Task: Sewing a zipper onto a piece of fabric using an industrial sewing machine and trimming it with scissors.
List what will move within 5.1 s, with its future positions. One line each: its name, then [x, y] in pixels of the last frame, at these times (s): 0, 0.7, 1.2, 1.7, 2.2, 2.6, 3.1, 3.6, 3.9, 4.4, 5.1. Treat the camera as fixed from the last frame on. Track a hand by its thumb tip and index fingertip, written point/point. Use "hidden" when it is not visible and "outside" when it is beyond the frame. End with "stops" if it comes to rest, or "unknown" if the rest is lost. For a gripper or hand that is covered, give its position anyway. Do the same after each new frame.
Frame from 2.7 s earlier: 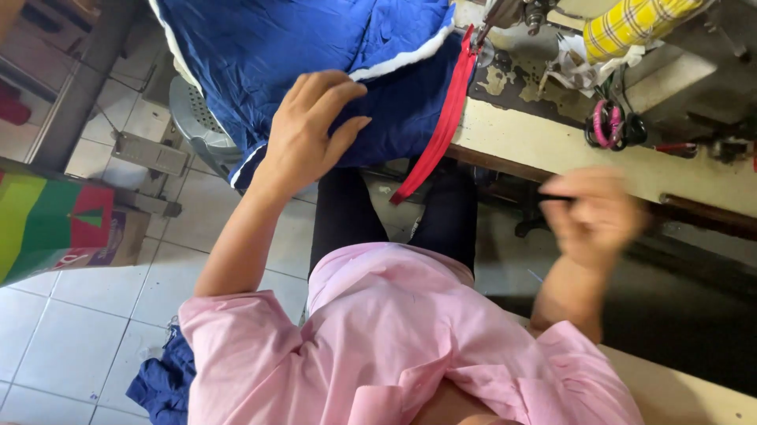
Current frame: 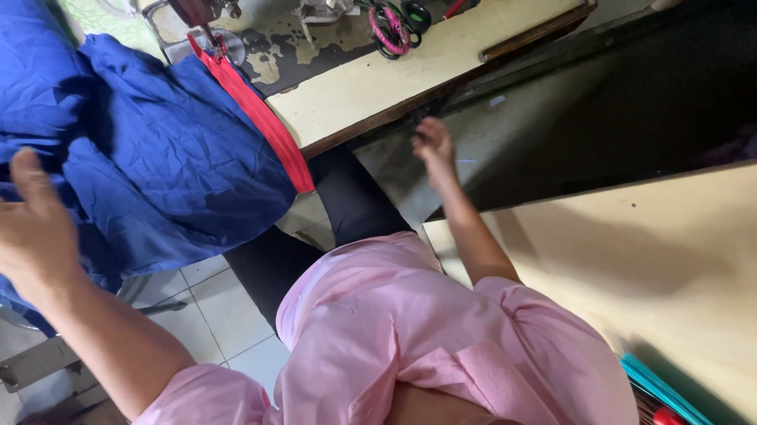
blue fabric with white trim: [136, 153] [101, 187] [58, 190] [70, 186] [62, 182] [65, 178] [61, 177] stops
red zipper: [258, 116] [258, 116] [258, 117] [254, 108] [248, 102] stops
left hand: [26, 156]/[16, 200] [226, 174]/[215, 157] [250, 109]/[215, 84] stops
right hand: [415, 143]/[426, 118] [320, 104]/[313, 104] [282, 146]/[277, 144] [253, 48]/[214, 53] [245, 57]/[213, 54] [213, 28]/[211, 19] [216, 25]/[232, 8] [212, 26]/[223, 8] [211, 24]/[220, 26] [214, 24]/[228, 29] [212, 25]/[219, 24]

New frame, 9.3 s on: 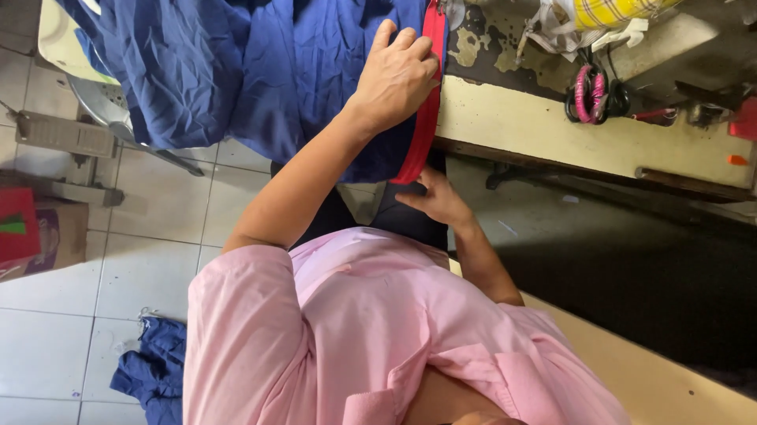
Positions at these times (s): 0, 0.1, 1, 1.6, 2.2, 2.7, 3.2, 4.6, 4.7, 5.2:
blue fabric with white trim: [272, 71] [272, 73] [262, 51] [256, 51] [260, 55] [259, 53] [258, 54] [275, 81] stops
red zipper: [429, 104] [430, 111] [435, 82] [433, 81] [433, 79] [433, 75] [433, 75] [410, 120] [410, 120] [424, 111]
left hand: [429, 66]/[422, 72] [433, 77]/[424, 71] [435, 85]/[434, 57] [434, 86]/[432, 56] [434, 79]/[433, 50] [434, 75]/[434, 41] [434, 70]/[436, 34] [397, 116]/[409, 113] [394, 121]/[406, 122] [415, 125]/[421, 126]
right hand: [397, 197]/[398, 175] [412, 212]/[410, 193] [465, 57]/[438, 39] [464, 58]/[438, 37] [467, 59]/[438, 33] [467, 55]/[438, 26] [467, 54]/[440, 29] [387, 219]/[395, 220] [385, 233]/[405, 231] [474, 57]/[456, 42]

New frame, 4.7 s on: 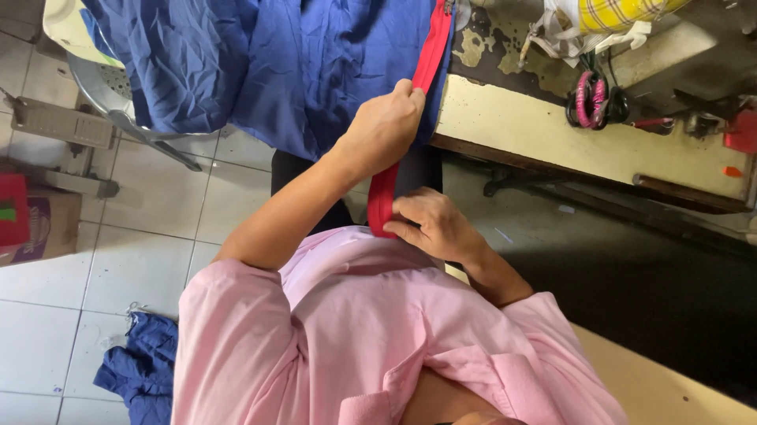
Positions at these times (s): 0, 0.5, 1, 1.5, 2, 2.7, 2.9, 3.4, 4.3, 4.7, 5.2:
blue fabric with white trim: [278, 65] [281, 66] [282, 49] [274, 45] [275, 45] [275, 44] [275, 44] [275, 38] [280, 35] [280, 33] [280, 39]
red zipper: [412, 112] [425, 106] [431, 89] [433, 81] [433, 75] [435, 66] [436, 61] [437, 54] [439, 54] [440, 51] [439, 62]
left hand: [396, 114]/[408, 116] [417, 119]/[422, 120] [426, 132]/[434, 114] [425, 134]/[435, 107] [426, 130]/[436, 101] [425, 117]/[436, 88] [426, 112]/[437, 81] [429, 99]/[439, 72] [433, 77]/[439, 59] [435, 71]/[442, 48] [423, 69]/[437, 43]
right hand: [383, 224]/[403, 224] [479, 52]/[462, 35] [473, 41]/[444, 38] [471, 38]/[440, 34] [475, 38]/[442, 29] [471, 38]/[443, 28] [472, 44]/[443, 21] [470, 46]/[443, 27] [472, 43]/[447, 19] [472, 45]/[449, 19] [473, 47]/[454, 18]

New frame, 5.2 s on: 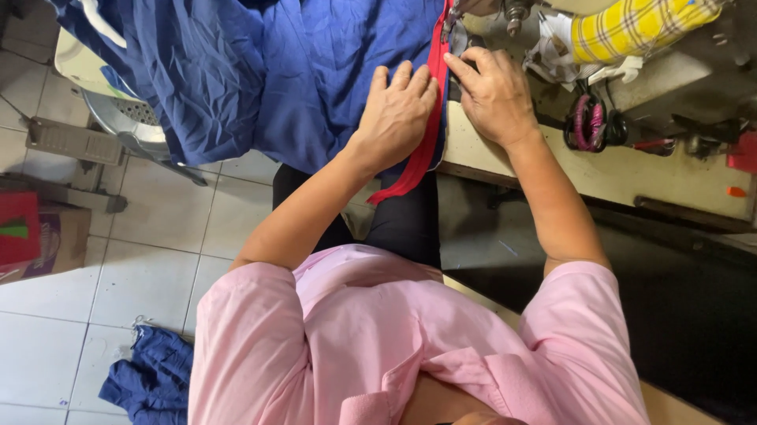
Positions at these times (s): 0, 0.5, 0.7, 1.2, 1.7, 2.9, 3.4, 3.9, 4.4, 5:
blue fabric with white trim: [282, 77] [282, 96] [284, 91] [283, 95] [288, 91] [282, 78] [280, 65] stops
red zipper: [435, 94] [432, 117] [432, 117] [428, 135] [436, 129] [435, 101] [438, 91] [439, 86] [441, 79] [443, 78]
left hand: [419, 103]/[432, 78] [359, 118]/[336, 75] [352, 112]/[325, 74] [356, 74]/[369, 47] [421, 138]/[435, 122] [422, 152]/[435, 130] [421, 147]/[437, 125] [418, 137]/[437, 114] [424, 126]/[439, 99] [422, 110]/[442, 87]
right hand: [467, 81]/[448, 54] [422, 193]/[418, 179] [410, 182]/[410, 163] [411, 207]/[409, 195] [407, 213]/[405, 190] [471, 64]/[443, 59] [474, 69]/[444, 55] [474, 72]/[443, 60] [471, 71]/[445, 55] [471, 76]/[447, 51]

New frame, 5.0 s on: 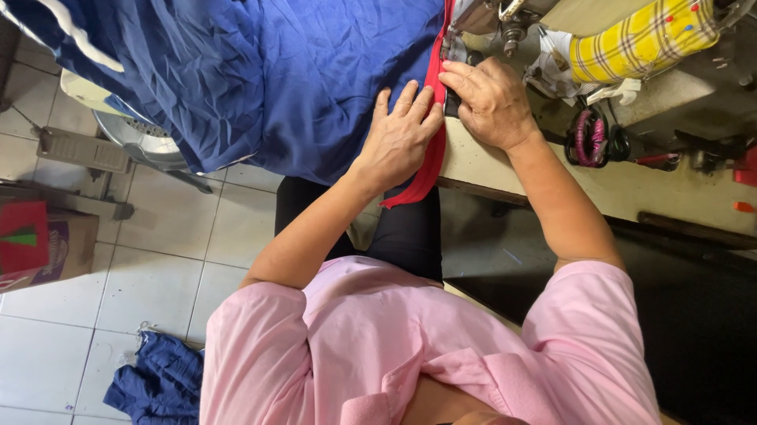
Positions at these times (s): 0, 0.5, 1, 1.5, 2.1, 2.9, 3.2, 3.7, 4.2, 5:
red zipper: [438, 100] [434, 111] [434, 110] [434, 105] [438, 108] [437, 104] [436, 110] [434, 120] [435, 115] [437, 112]
left hand: [418, 130]/[437, 107] [424, 133]/[426, 137] [418, 146]/[434, 129] [420, 137]/[436, 114] [422, 120]/[434, 112] [417, 132]/[435, 110] [420, 123]/[430, 111] [422, 134]/[428, 136] [424, 130]/[431, 120] [425, 111]/[431, 108]
right hand: [466, 96]/[442, 72] [467, 98]/[441, 82] [465, 104]/[437, 92] [463, 105]/[439, 90] [466, 102]/[441, 78] [462, 104]/[440, 82] [460, 102]/[440, 77] [459, 110]/[439, 89] [462, 103]/[439, 80] [461, 102]/[442, 73]

